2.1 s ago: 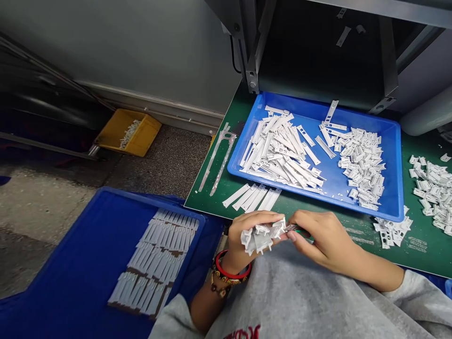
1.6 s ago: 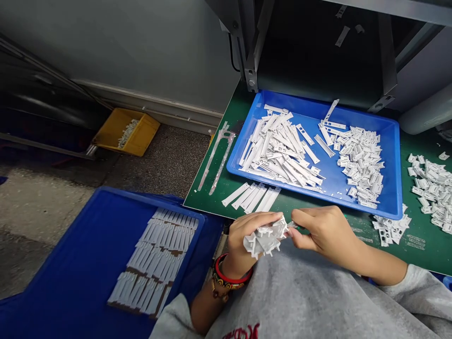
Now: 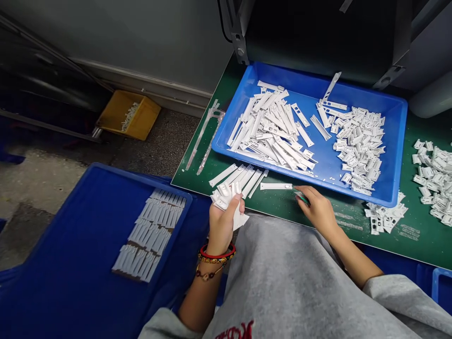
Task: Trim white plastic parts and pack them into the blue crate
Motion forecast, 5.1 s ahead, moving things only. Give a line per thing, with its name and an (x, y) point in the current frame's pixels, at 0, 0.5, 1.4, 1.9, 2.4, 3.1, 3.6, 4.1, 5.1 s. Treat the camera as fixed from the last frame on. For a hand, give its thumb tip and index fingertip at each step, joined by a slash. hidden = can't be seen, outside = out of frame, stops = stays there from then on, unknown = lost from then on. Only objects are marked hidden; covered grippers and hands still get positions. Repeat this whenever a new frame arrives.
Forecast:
green craft knife: (301, 196) (287, 191) (295, 232) (294, 204) (295, 238) (286, 239) (280, 222) (292, 205) (305, 199)
handful of white plastic parts: (229, 202) (226, 196) (240, 237) (250, 269) (252, 268) (254, 267) (248, 269) (250, 250) (251, 208)
white plastic strip: hidden hidden hidden (271, 239) (270, 237) (269, 234) (266, 234) (263, 221) (278, 186)
right hand: (300, 198)/(294, 189) (284, 197)/(280, 190) (298, 236)/(282, 234) (307, 218)/(296, 215) (283, 247)/(289, 249) (280, 254)/(293, 265) (285, 224)/(264, 214) (277, 212)/(267, 196) (295, 199)/(295, 196)

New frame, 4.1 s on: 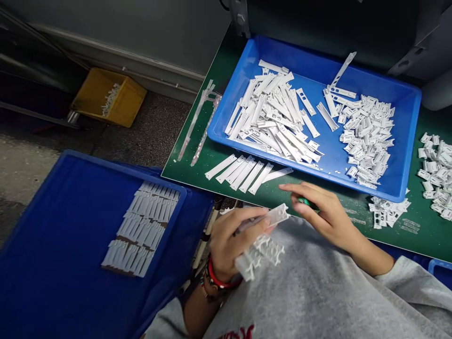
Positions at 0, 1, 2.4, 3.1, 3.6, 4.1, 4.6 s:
green craft knife: (304, 202) (311, 193) (312, 218) (312, 193) (306, 223) (316, 211) (302, 213)
handful of white plastic parts: (257, 252) (256, 204) (275, 224) (273, 225) (273, 224) (273, 219) (264, 220)
white plastic strip: (270, 218) (282, 180) stops
left hand: (270, 232)/(276, 228) (270, 201)/(277, 199) (288, 238)/(295, 229) (287, 235)/(293, 237) (287, 237)/(284, 242) (278, 220)/(283, 213) (261, 205)/(270, 201)
right hand: (287, 210)/(274, 191) (300, 193)/(300, 190) (307, 228)/(305, 225) (310, 195)/(307, 203) (296, 230)/(306, 239) (308, 219)/(318, 230) (284, 221)/(305, 229)

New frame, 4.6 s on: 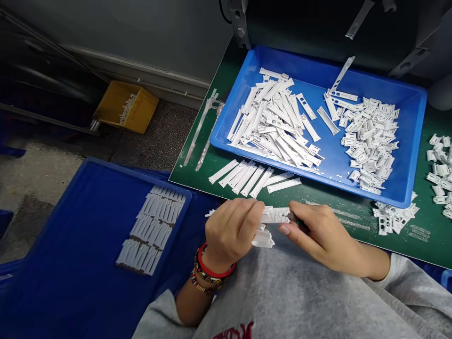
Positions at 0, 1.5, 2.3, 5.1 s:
green craft knife: (297, 220) (302, 206) (308, 211) (365, 160)
handful of white plastic parts: (260, 226) (266, 204) (250, 199) (286, 148)
left hand: (257, 211)/(266, 207) (263, 203)/(266, 197) (254, 202)/(257, 195) (311, 160)/(311, 154)
right hand: (278, 228)/(299, 236) (290, 205)/(297, 217) (295, 191)/(298, 196) (367, 176)/(341, 171)

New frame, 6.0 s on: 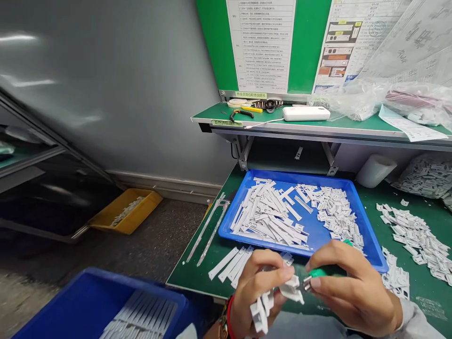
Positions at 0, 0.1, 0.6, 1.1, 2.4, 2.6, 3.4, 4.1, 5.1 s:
green craft knife: (321, 272) (320, 245) (312, 270) (307, 253) (299, 282) (296, 273) (302, 279) (298, 291) (295, 297)
handful of white plastic parts: (272, 299) (270, 305) (273, 303) (268, 281) (266, 262) (251, 260) (278, 276) (273, 293) (276, 296)
left hand: (279, 303)/(289, 272) (276, 306)/(288, 275) (280, 293)/(289, 271) (272, 279)/(282, 260) (264, 265)/(269, 252) (254, 261)/(258, 252) (279, 285)/(287, 274) (286, 303)/(281, 286) (285, 300)/(283, 285)
right hand: (321, 280)/(309, 283) (326, 260)/(317, 261) (316, 287)/(304, 285) (310, 256)/(297, 254) (297, 288)/(295, 281) (293, 279)/(290, 273) (300, 280)/(297, 285) (294, 300)/(291, 292) (291, 302)/(292, 304)

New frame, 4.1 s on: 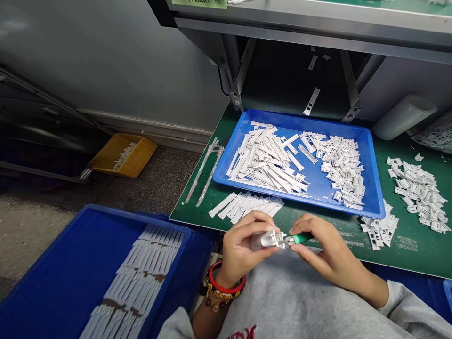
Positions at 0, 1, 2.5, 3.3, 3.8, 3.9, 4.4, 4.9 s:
green craft knife: (298, 239) (295, 244) (308, 232) (302, 196) (289, 222) (289, 223) (312, 221) (292, 234)
handful of white plastic parts: (270, 240) (273, 243) (273, 247) (253, 207) (271, 220) (271, 221) (270, 228) (273, 236)
left hand: (284, 249)/(279, 234) (283, 247)/(282, 234) (285, 252)/(279, 237) (262, 208)/(262, 201) (281, 223)/(282, 213) (279, 223)/(280, 213) (283, 233)/(284, 221) (281, 237)/(285, 224)
right hand: (293, 247)/(290, 240) (290, 250)/(290, 250) (297, 238)/(282, 227) (305, 203)/(296, 194) (292, 227)/(284, 223) (292, 227)/(284, 224) (295, 224)/(285, 221) (293, 239)/(287, 236)

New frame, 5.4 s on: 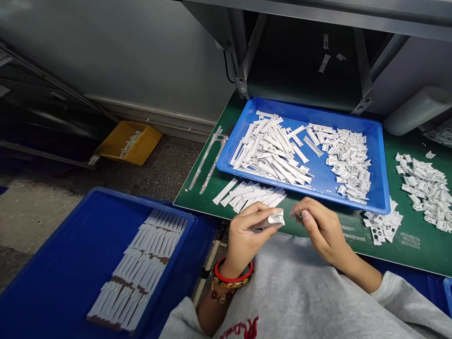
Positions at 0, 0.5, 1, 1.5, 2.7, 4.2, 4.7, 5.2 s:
green craft knife: (301, 216) (291, 224) (288, 218) hidden (313, 208) stops
batch of trimmed white plastic strips: (249, 196) (249, 196) (249, 196) (249, 196) (263, 195) (281, 216) (279, 207) (271, 215)
left hand: (283, 224)/(286, 212) (279, 222)/(284, 212) (277, 219)/(283, 210) (279, 218)/(283, 216) (270, 204)/(249, 185) (286, 209)/(283, 201) (282, 203)/(278, 193) (282, 206)/(280, 200)
right hand: (301, 212)/(290, 216) (282, 226)/(283, 230) (281, 220)/(286, 229) (279, 210)/(289, 224) (276, 205)/(280, 191) (271, 222)/(268, 213) (273, 223)/(268, 217) (265, 239)/(259, 224)

